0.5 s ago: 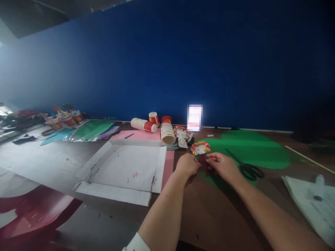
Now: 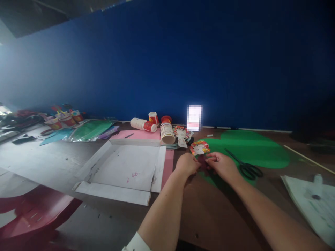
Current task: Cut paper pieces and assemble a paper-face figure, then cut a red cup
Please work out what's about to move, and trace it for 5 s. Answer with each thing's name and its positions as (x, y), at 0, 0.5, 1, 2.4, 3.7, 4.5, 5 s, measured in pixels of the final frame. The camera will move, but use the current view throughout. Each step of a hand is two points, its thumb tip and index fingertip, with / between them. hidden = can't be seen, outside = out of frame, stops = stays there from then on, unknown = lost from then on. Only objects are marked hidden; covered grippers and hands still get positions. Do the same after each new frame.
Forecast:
left hand: (200, 165)/(199, 169) (201, 167)/(199, 167) (202, 167)/(198, 167) (202, 167)/(198, 169) (199, 166)/(197, 165) (197, 161)/(197, 162) (198, 166)/(198, 166)
right hand: (206, 160)/(206, 157) (206, 160)/(206, 157) (215, 158)/(216, 160) (212, 174)/(217, 179) (212, 175)/(217, 179) (211, 167)/(216, 174) (209, 170)/(214, 174)

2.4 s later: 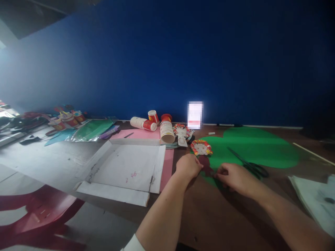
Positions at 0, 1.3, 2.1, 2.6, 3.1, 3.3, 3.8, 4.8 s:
paper-face figure with dark red body: (203, 154) (204, 152) (203, 152) (204, 153) (204, 153) (204, 152) (203, 152) (210, 150)
left hand: (203, 167)/(199, 168) (199, 165)/(198, 164) (198, 160)/(198, 161) (199, 165)/(199, 165) (196, 163)/(196, 162) (194, 159)/(194, 159) stops
right hand: (213, 174)/(219, 178) (214, 174)/(219, 179) (212, 167)/(218, 174) (210, 170)/(215, 173) (213, 168)/(217, 174) (214, 165)/(215, 169) (213, 162)/(210, 164) (222, 159)/(222, 159)

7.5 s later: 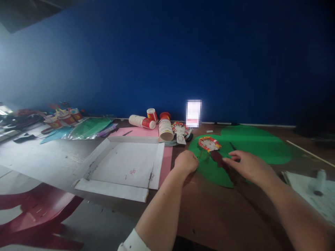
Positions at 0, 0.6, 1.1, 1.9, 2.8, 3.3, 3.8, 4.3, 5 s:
paper-face figure with dark red body: (213, 150) (220, 146) (211, 150) (220, 143) (204, 151) (204, 153) (204, 153) (202, 151) (207, 151)
small green paper cutout: (203, 160) (203, 159) (194, 156) (200, 162) (199, 169) (205, 172) stops
left hand: (195, 163)/(197, 165) (195, 162)/(196, 165) (187, 156)/(187, 158) (191, 162)/(191, 165) (192, 153)/(193, 159) (194, 157)/(195, 158) (193, 158)/(195, 158) (193, 157)/(195, 157) (197, 161)/(196, 161)
right hand: (225, 158)/(230, 156) (227, 156)/(229, 163) (214, 163)/(215, 163) (222, 153)/(223, 157) (209, 165)/(209, 168) (211, 156)/(214, 155) (204, 148)/(210, 153) (206, 146)/(208, 146) (209, 143)/(208, 146)

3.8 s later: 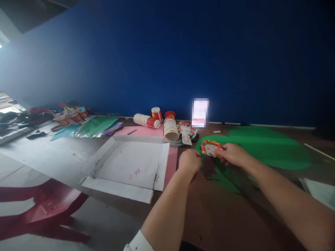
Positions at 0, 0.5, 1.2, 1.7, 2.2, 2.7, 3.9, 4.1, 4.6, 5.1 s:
paper-face figure with dark red body: (210, 155) (209, 153) (214, 152) (213, 154) (210, 154) (212, 155) (214, 160) (213, 160) (219, 160) (220, 160)
left hand: (200, 159)/(202, 159) (199, 158)/(201, 159) (204, 163)/(202, 162) (204, 156)/(206, 157) (202, 159)/(203, 161) (201, 162)/(203, 166) (200, 166)/(201, 167) (200, 167)/(200, 166) (201, 171)/(200, 170) (206, 185)/(201, 175)
right hand: (211, 149)/(217, 155) (213, 148)/(215, 148) (217, 144)/(216, 147) (216, 146)/(217, 150) (215, 149)/(217, 150) (216, 150)/(218, 150) (215, 155)/(217, 150) (213, 157)/(216, 149) (220, 157)/(223, 151) (221, 158)/(224, 151)

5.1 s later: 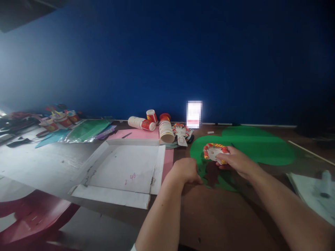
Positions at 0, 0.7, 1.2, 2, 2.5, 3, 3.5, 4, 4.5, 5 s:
paper-face figure with dark red body: (214, 160) (213, 161) (209, 160) stops
small green paper cutout: (203, 173) (203, 175) (203, 179) (205, 181) (205, 181) (206, 182) (207, 183) (208, 183) (210, 183) (211, 181)
left hand: (202, 185)/(197, 175) (197, 175)/(197, 175) (198, 174)/(198, 173) (197, 174)/(196, 174) (196, 174)/(197, 173) (195, 173)/(197, 173) (196, 173)/(197, 173) (201, 165)/(196, 164) (204, 167)/(198, 164) (204, 168)/(199, 167)
right hand: (215, 157)/(217, 151) (214, 156)/(214, 152) (208, 157)/(211, 152) (207, 157)/(210, 148) (208, 156)/(210, 147) (208, 156)/(210, 148) (207, 156)/(210, 148) (209, 155)/(212, 148) (208, 152)/(216, 144) (220, 170)/(214, 167)

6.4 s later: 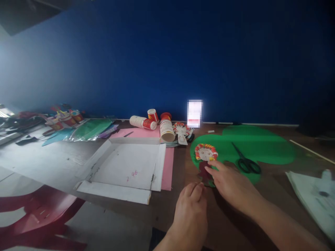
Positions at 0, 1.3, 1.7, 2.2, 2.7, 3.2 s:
left hand: (201, 199)/(206, 188) (206, 204)/(206, 199) (205, 203)/(206, 196) (206, 203)/(206, 195) stops

